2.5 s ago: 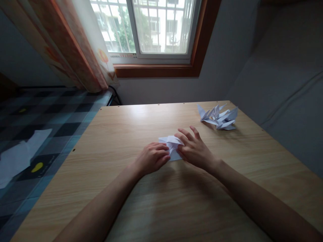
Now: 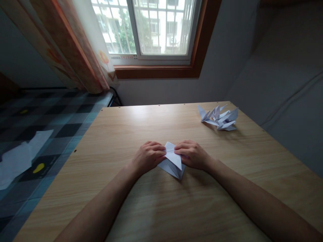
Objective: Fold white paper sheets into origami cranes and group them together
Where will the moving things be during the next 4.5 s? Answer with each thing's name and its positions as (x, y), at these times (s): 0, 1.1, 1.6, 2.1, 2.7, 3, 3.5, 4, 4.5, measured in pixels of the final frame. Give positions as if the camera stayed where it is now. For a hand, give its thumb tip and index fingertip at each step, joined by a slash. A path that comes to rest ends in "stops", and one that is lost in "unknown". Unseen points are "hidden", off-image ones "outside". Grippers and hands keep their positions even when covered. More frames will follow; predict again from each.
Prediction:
partly folded white origami paper: (172, 159) (174, 163) (173, 174) (180, 176) (176, 172) (173, 170) (172, 155) stops
left hand: (166, 157)/(167, 156) (167, 153)/(163, 156) (171, 154)/(167, 159) (170, 151)/(168, 151) (167, 149)/(172, 141) (164, 147)/(166, 134) (162, 148)/(165, 138) (170, 162)/(166, 158) (177, 175)/(166, 157)
right hand: (178, 156)/(175, 156) (173, 143)/(174, 147) (174, 142)/(174, 146) (173, 143)/(171, 145) (172, 148)/(173, 148) (175, 156)/(173, 154) (180, 143)/(179, 145) (177, 154)/(176, 154) (175, 159)/(176, 143)

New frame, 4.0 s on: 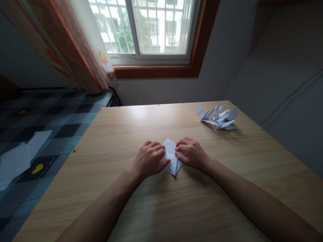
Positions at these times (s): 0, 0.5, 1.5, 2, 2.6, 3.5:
partly folded white origami paper: (171, 157) (172, 155) (174, 142) (173, 153) (175, 151) (168, 149)
left hand: (169, 161)/(166, 157) (177, 175)/(165, 156) (172, 158)/(169, 139) (173, 163)/(173, 155) (172, 163)/(168, 152) (166, 165)/(163, 138)
right hand: (177, 154)/(175, 154) (174, 159)/(176, 142) (176, 152)/(173, 150) (170, 156)/(167, 141) (179, 158)/(178, 138) (178, 161)/(175, 141)

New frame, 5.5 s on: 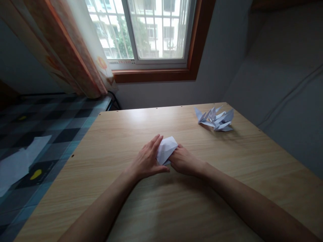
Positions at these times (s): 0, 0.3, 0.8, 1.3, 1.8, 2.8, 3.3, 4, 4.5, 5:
partly folded white origami paper: (166, 150) (162, 148) (165, 148) (164, 147) (166, 146) (168, 146) (167, 146) (164, 145) (164, 147) (163, 144)
left hand: (168, 171)/(162, 137) (167, 160)/(159, 133) (166, 155)/(158, 133) (168, 161)/(159, 134) (166, 161)/(170, 150) (166, 154)/(164, 155) (166, 152)/(169, 137) (161, 150)/(160, 139) (160, 148)/(158, 138) (156, 145)/(153, 140)
right hand: (168, 161)/(165, 160) (169, 160)/(160, 154) (177, 158)/(169, 148) (171, 158)/(174, 161) (171, 155)/(173, 157) (173, 156)/(174, 157) (172, 157)/(169, 158) (174, 157)/(169, 159) (173, 158)/(170, 158) (173, 161)/(171, 161)

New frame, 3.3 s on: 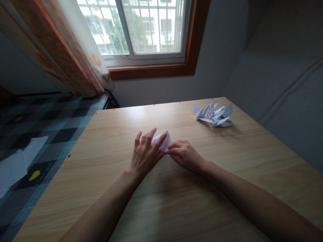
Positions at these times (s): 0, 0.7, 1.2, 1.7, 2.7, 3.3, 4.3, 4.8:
partly folded white origami paper: (165, 143) (161, 143) (161, 145) (160, 141) (165, 143) (167, 148) stops
left hand: (164, 150)/(165, 134) (158, 147)/(157, 137) (157, 146)/(155, 136) (153, 143)/(150, 137) (162, 154)/(161, 154) (164, 158)/(168, 154) (168, 163)/(172, 157) (166, 163)/(172, 158)
right hand: (170, 154)/(166, 156) (171, 155)/(167, 156) (171, 155)/(167, 156) (170, 158)/(169, 158) (169, 160)/(165, 159) (174, 152)/(175, 154) (177, 147)/(180, 147) (174, 144)/(173, 136)

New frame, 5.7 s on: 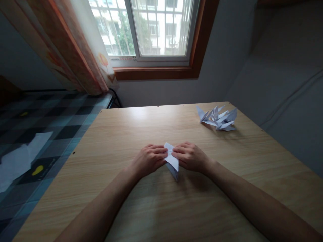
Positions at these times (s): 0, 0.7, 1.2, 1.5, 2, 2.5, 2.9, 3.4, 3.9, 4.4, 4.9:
left hand: (166, 160)/(169, 158) (165, 153)/(158, 158) (156, 157)/(162, 159) (169, 167)/(163, 160) (168, 166)/(165, 157) (168, 163)/(168, 150) (168, 161)/(166, 149) (165, 161)/(168, 162) (164, 163)/(169, 157) (165, 157)/(167, 157) (164, 151)/(160, 153)
right hand: (175, 159)/(173, 158) (174, 152)/(177, 153) (181, 155)/(175, 159) (173, 171)/(174, 160) (175, 190)/(174, 160) (175, 178)/(174, 155) (184, 159)/(176, 151) (182, 157)/(172, 153) (182, 160)/(174, 155) (180, 160)/(175, 155) (176, 147)/(179, 150)

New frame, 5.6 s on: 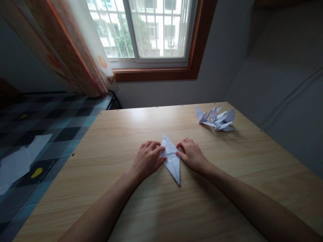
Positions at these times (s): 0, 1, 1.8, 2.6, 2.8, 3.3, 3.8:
left hand: (165, 158)/(164, 151) (159, 151)/(162, 149) (167, 160)/(162, 156) (162, 155)/(161, 147) (161, 154)/(160, 148) (158, 158)/(163, 158) (164, 164)/(163, 159)
right hand: (177, 153)/(177, 150) (178, 149)/(176, 149) (174, 152)/(175, 146) (173, 154)/(173, 145) (174, 153)/(172, 144) (175, 156)/(171, 158) (172, 164)/(170, 152)

